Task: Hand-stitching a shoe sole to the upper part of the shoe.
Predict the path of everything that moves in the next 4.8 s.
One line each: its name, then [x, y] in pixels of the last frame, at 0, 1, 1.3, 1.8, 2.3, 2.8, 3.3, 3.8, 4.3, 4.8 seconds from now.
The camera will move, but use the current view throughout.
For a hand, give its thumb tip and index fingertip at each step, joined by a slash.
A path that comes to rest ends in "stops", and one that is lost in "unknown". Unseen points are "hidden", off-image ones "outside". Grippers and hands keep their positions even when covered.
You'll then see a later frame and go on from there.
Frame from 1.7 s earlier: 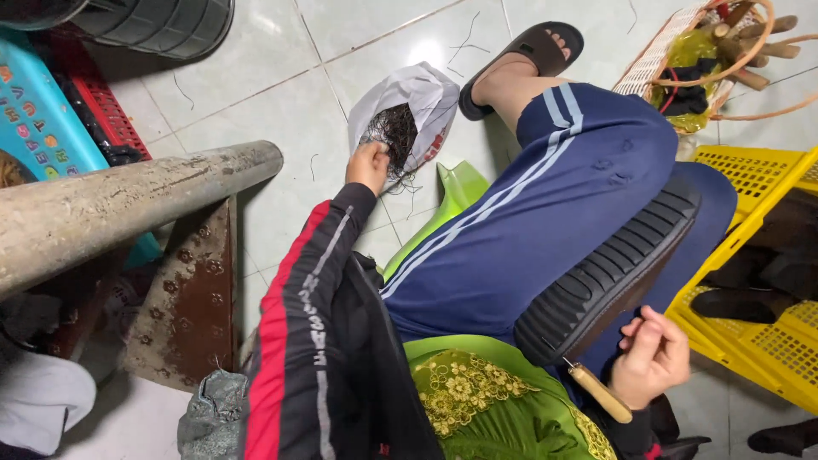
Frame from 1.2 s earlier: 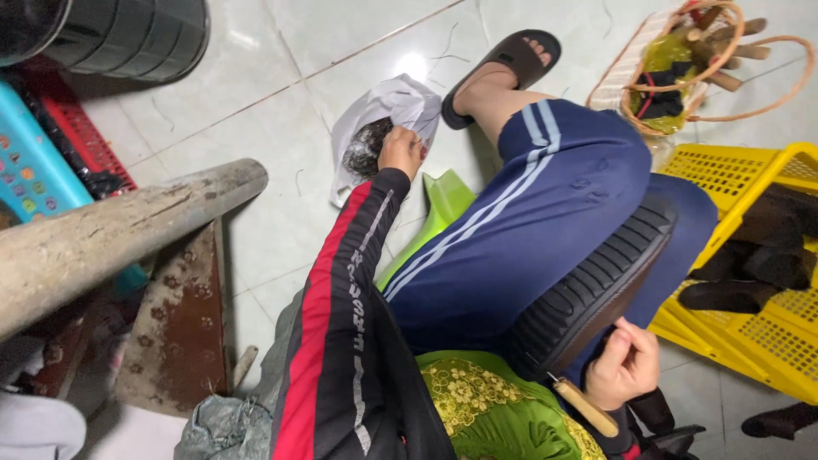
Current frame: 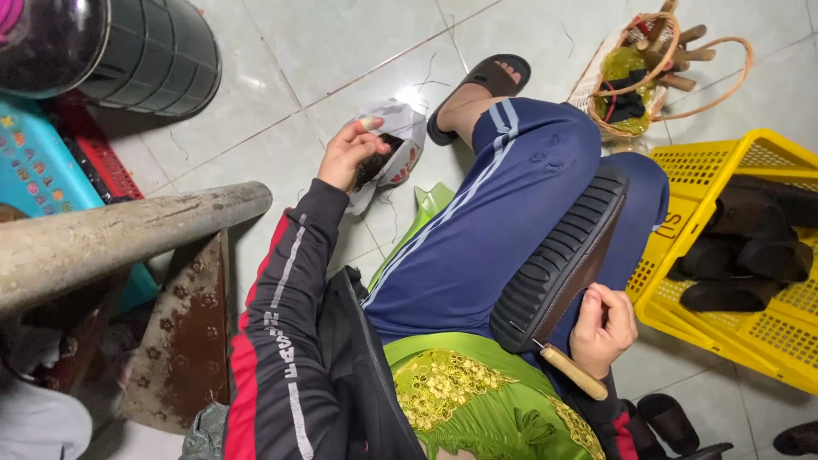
white plastic bag of dark thread: [386, 147] [343, 150] [343, 150] [343, 150] [373, 142] [379, 137] [377, 135] [383, 146] stops
left hand: [374, 146]/[376, 119] [433, 154]/[444, 135] [426, 142]/[436, 115] [411, 99]/[424, 51] [433, 150]/[410, 125] [445, 142]/[437, 114] [398, 138]/[389, 120] [386, 200]/[382, 201] [400, 164]/[393, 168] [379, 172]/[378, 171]

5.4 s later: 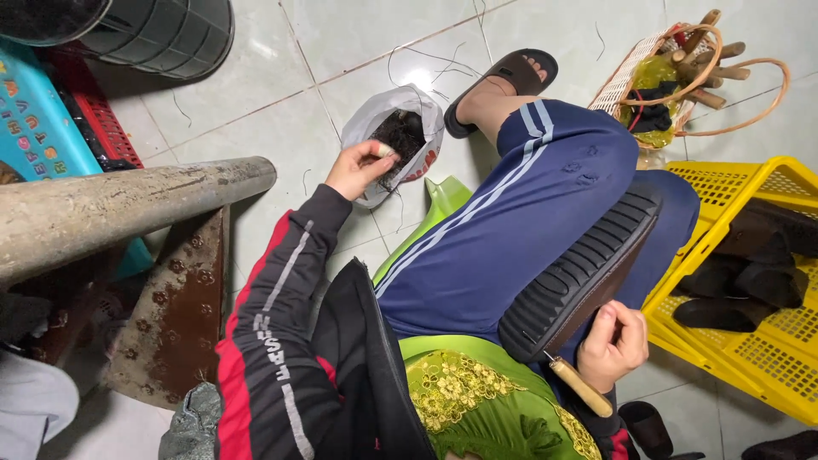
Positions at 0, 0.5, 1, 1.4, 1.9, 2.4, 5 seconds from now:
black thread strand: hidden hidden hidden [417, 167] [428, 198] [446, 248] [317, 262]
left hand: [388, 164]/[390, 157] [394, 181]/[398, 163] [412, 195]/[410, 173] [422, 172]/[415, 167] [432, 197]/[424, 188] [445, 235]/[437, 213] [387, 239]/[406, 191]
right hand: [608, 309]/[608, 304] [612, 307]/[610, 304] [616, 306]/[614, 303] [615, 307]/[616, 303] [683, 309]/[677, 299] [473, 259]/[457, 254] unknown

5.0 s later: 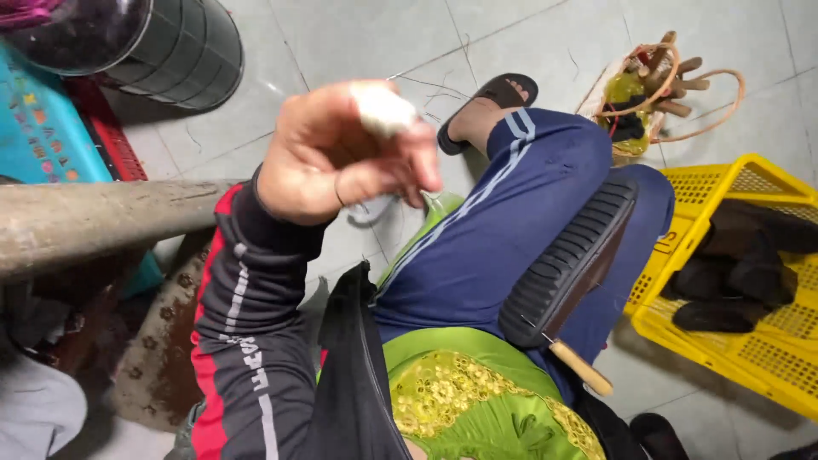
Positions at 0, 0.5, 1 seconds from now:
black thread strand: [343, 192] [386, 157] [478, 262]
left hand: [398, 179]/[415, 125] [412, 139]/[419, 112] [373, 148]/[379, 137]

